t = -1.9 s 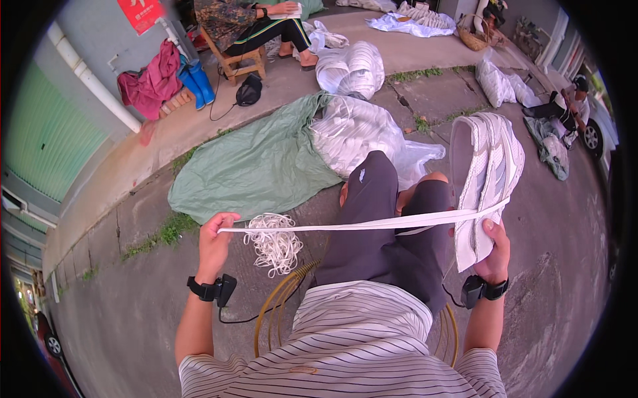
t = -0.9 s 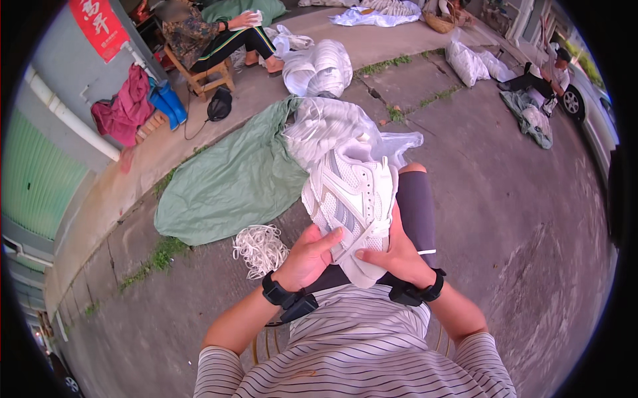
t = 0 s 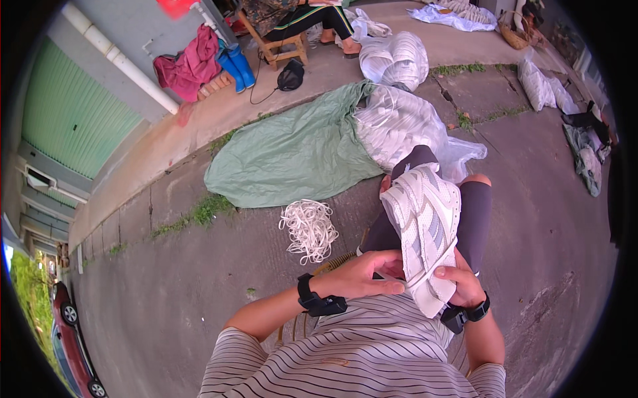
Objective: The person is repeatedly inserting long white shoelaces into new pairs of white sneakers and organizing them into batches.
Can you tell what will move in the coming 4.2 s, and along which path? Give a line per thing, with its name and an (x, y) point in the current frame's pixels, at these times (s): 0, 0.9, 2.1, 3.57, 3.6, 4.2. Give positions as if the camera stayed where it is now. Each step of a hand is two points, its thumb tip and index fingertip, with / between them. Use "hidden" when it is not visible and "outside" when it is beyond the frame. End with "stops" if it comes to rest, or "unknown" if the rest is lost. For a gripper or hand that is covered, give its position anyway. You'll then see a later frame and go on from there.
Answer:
bundle of white sneaker uppers tied with a lace: (424, 231) (428, 205) (456, 205) (374, 102) (372, 102) (370, 109)
pile of white shoelaces: (309, 230) (309, 230) (309, 230) (307, 218) (308, 219) (325, 241)
left hand: (406, 289)/(418, 266) (293, 248)/(302, 238) (280, 276)/(282, 279) (315, 193)/(308, 186) (316, 195)/(311, 189) (306, 168)/(304, 164)
right hand: (440, 270)/(431, 233) (433, 250)/(426, 216) (462, 244)/(455, 212) (373, 107)/(373, 111) (371, 107)/(371, 113) (368, 113)/(370, 116)

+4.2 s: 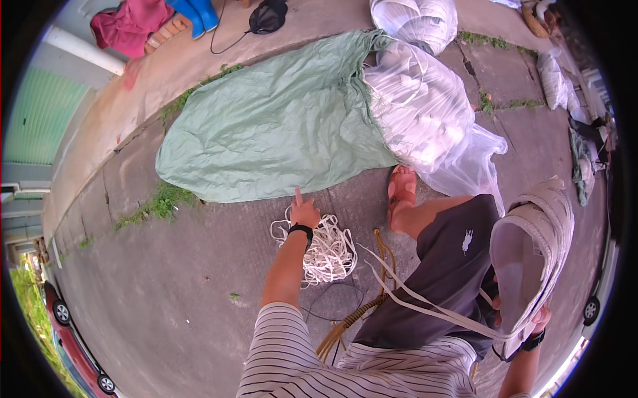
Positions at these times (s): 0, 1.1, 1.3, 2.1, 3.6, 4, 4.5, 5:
bundle of white sneaker uppers tied with a lace: (530, 261) (541, 243) (541, 239) (545, 225) (566, 340) (567, 353) (569, 336) (573, 327)
green woven sack: (274, 125) (274, 125) (274, 125) (274, 125) (279, 238) outside (515, 395) (449, 339)
left hand: (320, 209)/(315, 199) (340, 203)/(324, 192) (342, 201)/(322, 197) (352, 184)/(328, 174) unknown
right hand: (538, 315)/(518, 261) (553, 300)/(537, 256) (554, 299)/(539, 254) (562, 283)/(539, 241) unknown

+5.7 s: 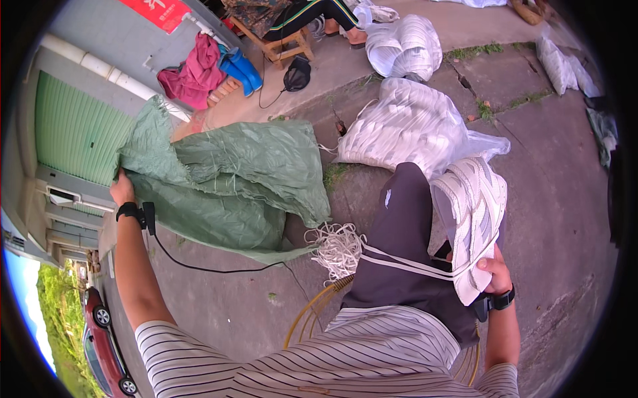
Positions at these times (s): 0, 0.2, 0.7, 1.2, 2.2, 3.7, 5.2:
bundle of white sneaker uppers tied with a lace: (473, 221) (458, 230) (399, 285) (348, 324) (386, 337) (386, 345) (301, 345)
green woven sack: (231, 181) (239, 197) (206, 246) (160, 317) (261, 359) (243, 346) (234, 313)
left hand: (123, 165)/(120, 170) (132, 186)/(131, 186) (117, 262)/(124, 272) (86, 351)/(94, 352) (285, 392)/(287, 397) (181, 336)/(194, 328) (249, 328)/(256, 322)
right hand: (484, 260)/(472, 229) (469, 268)/(457, 239) (402, 332)/(404, 291) (353, 363)/(359, 323) (392, 373)/(395, 337) (388, 379)/(394, 342) (312, 378)/(304, 336)

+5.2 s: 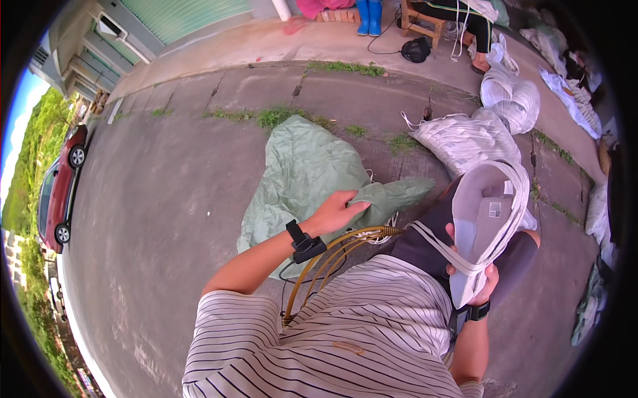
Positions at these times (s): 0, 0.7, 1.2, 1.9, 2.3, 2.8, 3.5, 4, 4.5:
bundle of white sneaker uppers tied with a lace: (486, 224) (449, 187) (475, 176) (526, 163) (529, 162) (398, 97) (331, 140) (321, 162) (313, 160)
green woven sack: (311, 184) (302, 179) (307, 184) (323, 180) (333, 182) (200, 140) (255, 213) (258, 222) (266, 224)
left hand: (369, 200)/(367, 200) (350, 230)/(358, 205) (294, 231)/(293, 223) (282, 238)/(270, 226) (244, 229)/(242, 223) (68, 132)/(66, 135) (242, 293)/(236, 296) (274, 287)/(260, 285) (297, 323)/(288, 325)
right hand: (495, 264)/(472, 222) (463, 225)/(443, 203) (484, 227)/(463, 199) (531, 215)/(505, 174) (537, 204)/(515, 168) (424, 133)/(395, 117) (348, 165)/(330, 158) (330, 177)/(322, 174) (321, 174)/(314, 170)

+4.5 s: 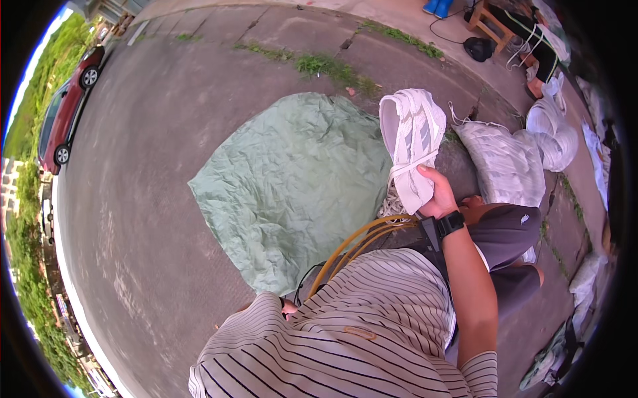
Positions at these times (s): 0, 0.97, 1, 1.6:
bundle of white sneaker uppers tied with a lace: (413, 144) (444, 155) (449, 158) (508, 175)
green woven sack: (294, 184) (295, 167) (295, 166) (316, 167)
left hand: (306, 300)/(293, 299) (347, 179)/(342, 182) (343, 180)/(339, 183) (391, 197)/(382, 188)
right hand: (422, 166)/(406, 155) (460, 183)/(437, 171) (465, 184)/(443, 172) (516, 199)/(497, 187)

